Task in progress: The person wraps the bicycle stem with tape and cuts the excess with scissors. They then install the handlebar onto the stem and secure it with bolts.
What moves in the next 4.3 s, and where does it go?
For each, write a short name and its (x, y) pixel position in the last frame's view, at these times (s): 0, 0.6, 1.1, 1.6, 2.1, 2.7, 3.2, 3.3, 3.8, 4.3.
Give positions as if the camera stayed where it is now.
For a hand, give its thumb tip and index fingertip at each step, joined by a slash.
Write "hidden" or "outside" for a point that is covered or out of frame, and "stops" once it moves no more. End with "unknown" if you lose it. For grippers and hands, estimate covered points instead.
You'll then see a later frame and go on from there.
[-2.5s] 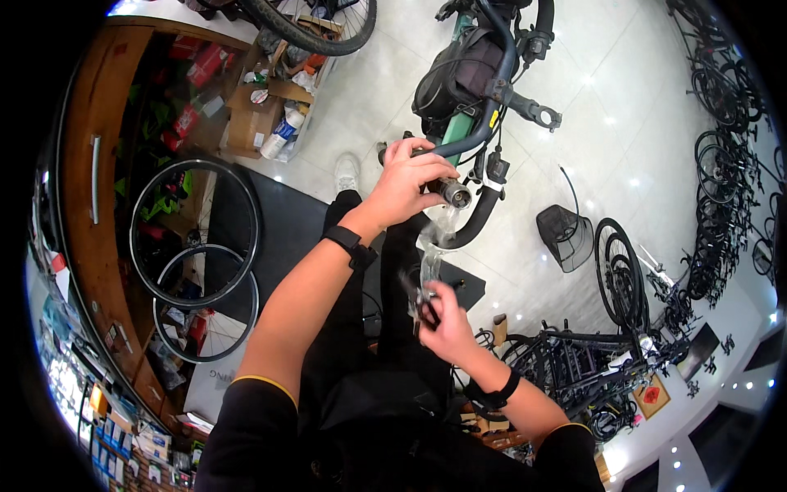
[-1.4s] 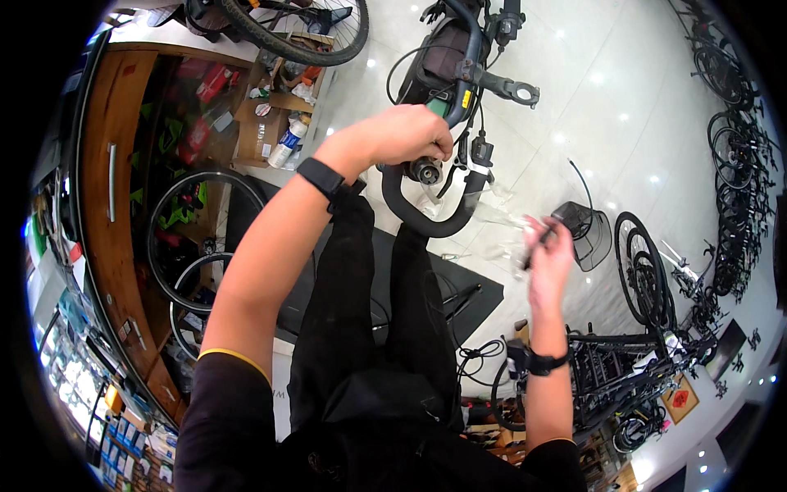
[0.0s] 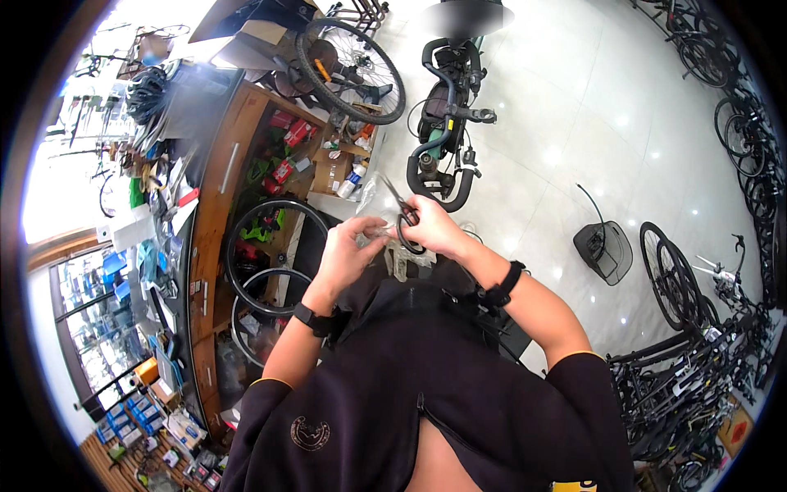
black-handled scissors: (403, 212) (351, 156) (216, 185) hidden hidden hidden hidden hidden hidden hidden
crumpled strip of clear tape: (382, 229) (261, 254) (243, 315) hidden hidden (254, 263) (282, 183) (283, 170) (285, 166) hidden
left hand: (385, 240)/(381, 224) (247, 261)/(246, 254) (240, 328)/(236, 327) (282, 389)/(281, 392) (268, 383)/(267, 385) (245, 273)/(246, 272) (274, 199)/(276, 195) (273, 188)/(275, 189) (294, 173)/(292, 170) (293, 254)/(293, 250)
right hand: (389, 233)/(403, 215) (341, 177)/(353, 154) (219, 197)/(221, 171) (183, 173)/(181, 151) (175, 166)/(176, 158) (404, 246)/(427, 235) (497, 378)/(504, 377) (485, 385)/(488, 386) (499, 377)/(500, 380) (449, 164)/(458, 169)

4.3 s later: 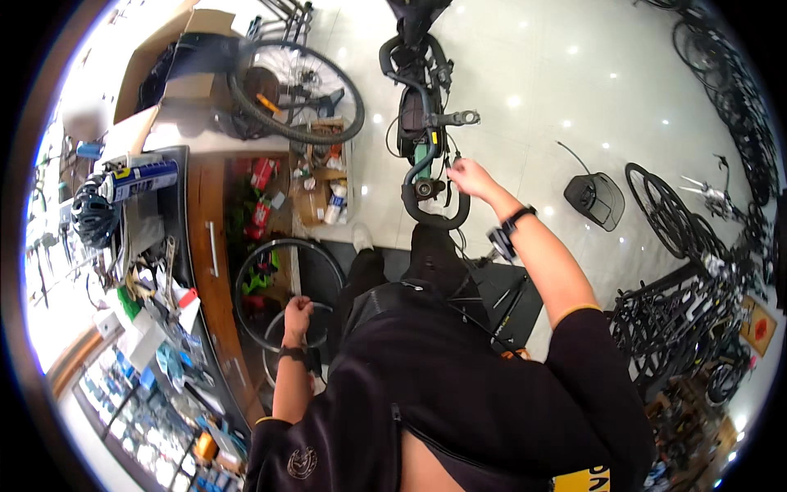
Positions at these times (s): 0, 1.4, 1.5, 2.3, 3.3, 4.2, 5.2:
black butterfly handlebar with stem: (437, 119) (442, 115) (442, 113) (439, 101) (470, 122) (450, 185) (479, 236)
left hand: (311, 303)/(309, 299) (421, 212)/(420, 184) (426, 213)/(424, 184) (429, 205)/(430, 185) (432, 206)/(431, 187) (430, 204)/(424, 184) (432, 198)/(416, 176)
right hand: (444, 174)/(452, 173) (441, 135)/(454, 139) (442, 134)/(454, 139) (447, 126)/(459, 134) (485, 148)/(492, 140) (462, 210)/(470, 201) (477, 253)/(475, 244)

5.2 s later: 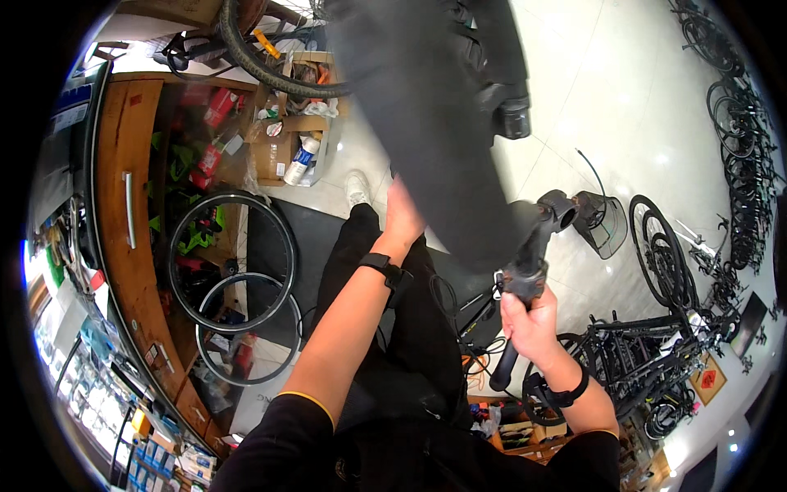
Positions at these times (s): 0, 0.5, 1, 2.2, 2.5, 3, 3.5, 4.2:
black butterfly handlebar with stem: (523, 280) (458, 297) (439, 270) (419, 258) (419, 254) (416, 260) (410, 259) (423, 253)
left hand: (439, 185)/(425, 148) (434, 181)/(423, 149) (418, 188)/(413, 160) (351, 255)/(355, 239) (353, 250)/(356, 239) (354, 265)/(356, 240) (229, 196)/(230, 190) (240, 201)/(237, 202)
right hand: (502, 295)/(500, 279) (459, 314)/(469, 297) (456, 288)/(467, 270) (446, 280)/(453, 271) (459, 281)/(473, 261) (581, 250)/(562, 263) (578, 261)/(561, 278) (582, 244)/(569, 262)

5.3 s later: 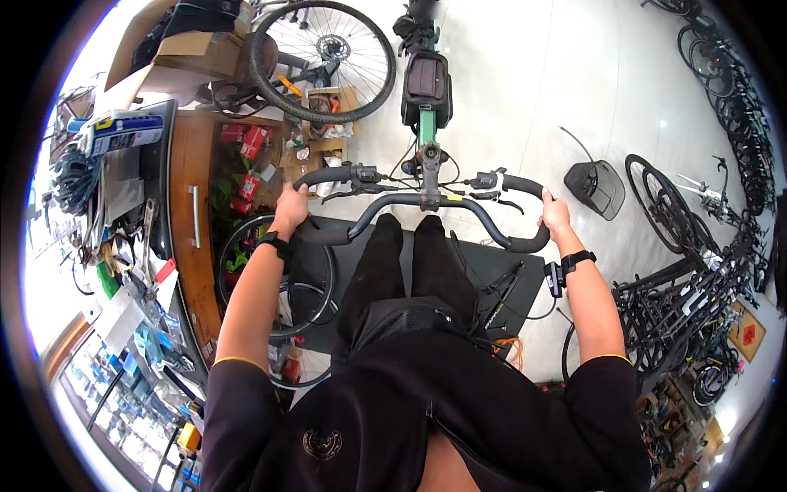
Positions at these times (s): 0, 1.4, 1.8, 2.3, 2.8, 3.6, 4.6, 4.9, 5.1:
black butterfly handlebar with stem: (429, 199) (422, 180) (439, 171) (436, 192) stops
round stem top cap: hidden hidden hidden hidden hidden (267, 339) (470, 166) (451, 148) (451, 150)
left hand: (303, 185)/(294, 187) (294, 189)/(294, 197) (228, 326)/(228, 322) (206, 368)/(204, 380) (203, 363)/(204, 364) (248, 350)/(252, 328) (329, 264)/(328, 253) (320, 338)/(316, 336) (349, 352)/(346, 352)
right hand: (543, 186)/(542, 203) (537, 176)/(549, 181) (561, 200)/(580, 197) (538, 239)/(545, 240) (514, 279)/(519, 274) (411, 339)/(402, 308) (466, 168)/(465, 163) (452, 149)/(452, 143) (453, 151)/(453, 145)

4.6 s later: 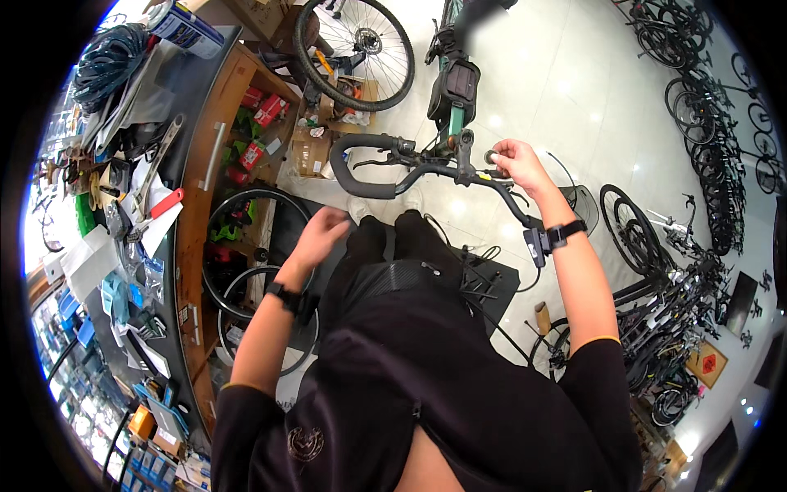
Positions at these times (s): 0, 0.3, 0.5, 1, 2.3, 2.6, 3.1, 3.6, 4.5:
round stem top cap: (492, 156) (466, 141) (465, 143) (470, 137) hidden hidden hidden hidden hidden
left hand: (345, 227)/(344, 218) (306, 318)/(301, 315) (332, 336)/(328, 336) (333, 309)/(331, 307) (336, 316)/(334, 315) (336, 315)/(333, 315) (355, 334)/(353, 337) (262, 338)/(260, 338) (179, 332)/(172, 328)
right hand: (489, 156)/(488, 153) (468, 145)/(468, 141) (469, 147)/(468, 143) (475, 140)/(475, 138) (464, 138)/(472, 139) (467, 135)/(474, 130) (459, 133)/(469, 131) (462, 127)/(471, 131) (493, 138)/(499, 140)

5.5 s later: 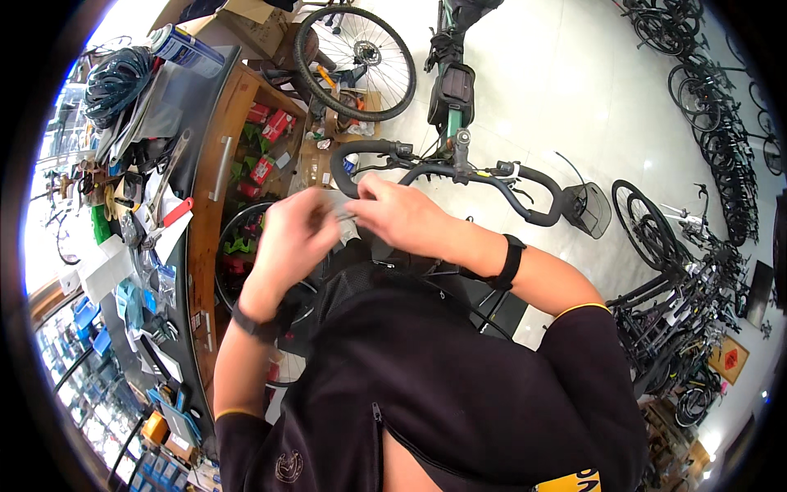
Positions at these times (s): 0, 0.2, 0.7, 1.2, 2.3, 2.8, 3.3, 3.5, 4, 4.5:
small metal bolt: (346, 216) (421, 159) (464, 132) (464, 134) hidden hidden hidden hidden hidden hidden
thin hex key: (330, 212) (377, 186) hidden hidden (501, 133) (503, 142) (489, 145) stops
left hand: (322, 217)/(319, 216) (389, 189)/(384, 179) (317, 312)/(313, 309) (312, 299)/(309, 297) (496, 139)/(488, 134) (496, 146)/(501, 133) (485, 148)/(493, 163) (481, 145)/(494, 148) stops
right hand: (366, 222)/(356, 202) (433, 157)/(428, 150) (471, 129)/(468, 128) (464, 130)/(476, 133) (480, 142)/(483, 145) (508, 149)/(505, 132) (495, 132)/(505, 138) (507, 129)/(506, 140) (504, 158)/(494, 126) (498, 142)/(500, 153)

